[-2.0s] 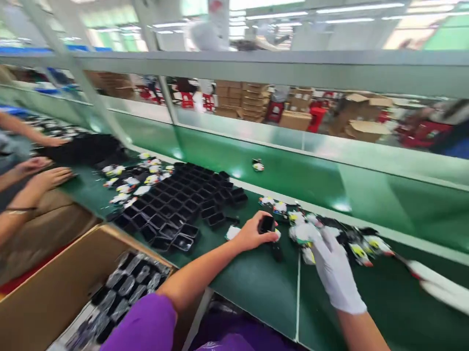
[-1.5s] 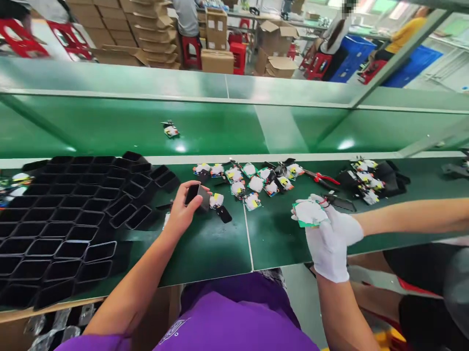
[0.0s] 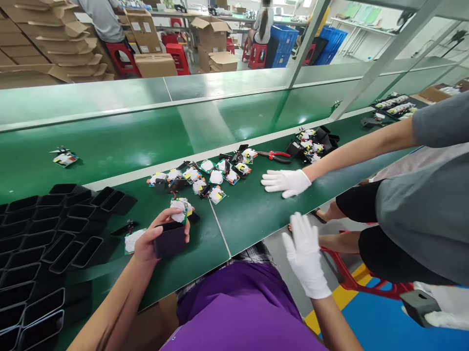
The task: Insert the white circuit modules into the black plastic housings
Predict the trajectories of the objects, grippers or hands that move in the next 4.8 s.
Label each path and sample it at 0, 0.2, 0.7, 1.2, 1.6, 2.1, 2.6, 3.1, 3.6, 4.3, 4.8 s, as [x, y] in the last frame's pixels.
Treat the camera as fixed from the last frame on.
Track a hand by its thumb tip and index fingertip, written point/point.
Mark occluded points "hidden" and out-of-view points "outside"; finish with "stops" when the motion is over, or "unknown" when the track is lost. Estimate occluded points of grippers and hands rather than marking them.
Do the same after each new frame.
black plastic housing: [170, 240] [168, 240] [165, 235] [168, 235] [167, 233] [165, 231] [165, 249] [170, 221] [177, 223] stops
white circuit module with black plug cap: [216, 194] [216, 194] [216, 194] [216, 194] [216, 194] [216, 194] [186, 213] [193, 203] [187, 216] [184, 220] [180, 221]
left hand: [159, 229]/[179, 213] [159, 226]/[177, 211] [154, 223]/[172, 208] [160, 220]/[176, 207] [160, 219]/[176, 206] [158, 217]/[173, 203] [159, 238]/[186, 224] [192, 232]/[165, 196] [197, 228]/[178, 206] [198, 233]/[180, 210] [198, 233]/[180, 211]
right hand: [282, 234]/[287, 214] [226, 234]/[226, 213] [276, 216]/[282, 202] [225, 214]/[226, 197] [294, 216]/[299, 202] [225, 208]/[228, 192] [181, 223]/[171, 207] [191, 209]/[188, 191] [182, 232]/[181, 206] [181, 235]/[178, 211] [180, 238]/[172, 211]

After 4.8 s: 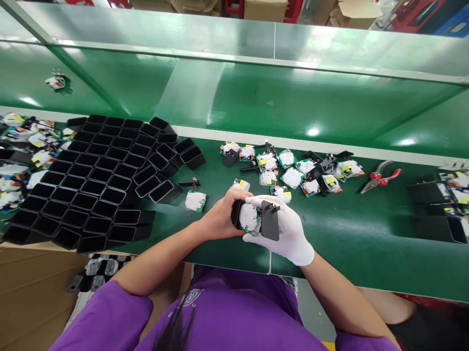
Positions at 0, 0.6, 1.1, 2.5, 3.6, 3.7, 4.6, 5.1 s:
black plastic housing: [238, 214] [239, 214] [241, 212] [252, 217] [255, 223] [256, 222] [230, 198] [229, 198]
white circuit module with black plug cap: [251, 217] [250, 218] [250, 215] [249, 219] [248, 222] [248, 219] [228, 196] [226, 195]
left hand: [254, 232]/[249, 201] [253, 228]/[249, 201] [253, 230]/[249, 200] [248, 221]/[253, 186] [245, 206]/[250, 182] [244, 202]/[249, 180] [229, 192]/[237, 198] [227, 181]/[241, 194]
right hand: [242, 233]/[247, 202] [240, 231]/[247, 202] [241, 224]/[247, 202] [244, 214]/[252, 174] [246, 207]/[253, 174] [246, 207]/[253, 174] [240, 215]/[243, 184] [240, 214]/[249, 180]

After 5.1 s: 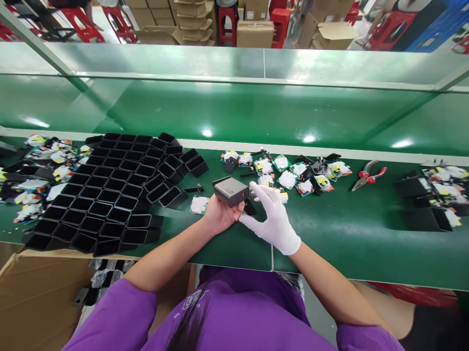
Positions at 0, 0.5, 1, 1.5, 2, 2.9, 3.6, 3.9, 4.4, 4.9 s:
black plastic housing: [232, 191] [223, 211] [201, 135] [192, 130] stops
white circuit module with black plug cap: [229, 190] [212, 213] [198, 130] [190, 123] stops
black plastic housing: [173, 198] [173, 198] [173, 198] [173, 198] [173, 198] [193, 201] [241, 215] [238, 223] [237, 233] [239, 203]
white circuit module with green board: [199, 205] [199, 205] [199, 205] [199, 205] [199, 205] [232, 200] [260, 192] [256, 200] [255, 212] [264, 194]
left hand: [229, 185]/[242, 195] [245, 197]/[247, 181] [217, 169]/[217, 158] [212, 169]/[210, 165] [182, 159]/[179, 156] [197, 205]/[200, 193] [255, 204]/[255, 195] [250, 200]/[253, 207] [250, 203]/[251, 217] [237, 179]/[236, 178]
right hand: [242, 212]/[248, 181] [240, 201]/[239, 174] [229, 150]/[231, 127] [250, 136]/[255, 129] [227, 199]/[229, 189] [228, 214]/[227, 190] [253, 201]/[256, 179] [254, 209]/[254, 184] [263, 223]/[249, 195] [278, 184]/[253, 183]

